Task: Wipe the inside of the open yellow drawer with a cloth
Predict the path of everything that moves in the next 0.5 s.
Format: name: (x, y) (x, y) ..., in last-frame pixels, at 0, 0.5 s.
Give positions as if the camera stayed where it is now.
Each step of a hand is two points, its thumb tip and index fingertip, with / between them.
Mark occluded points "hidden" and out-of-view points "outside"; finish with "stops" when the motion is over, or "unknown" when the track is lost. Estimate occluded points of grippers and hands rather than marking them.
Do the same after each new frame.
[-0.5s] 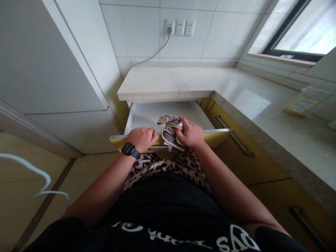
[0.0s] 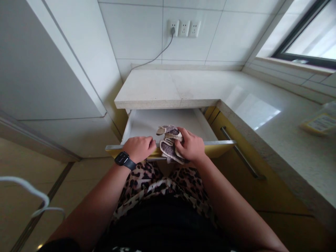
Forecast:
left hand: (153, 141)/(149, 146) (155, 135)/(152, 141)

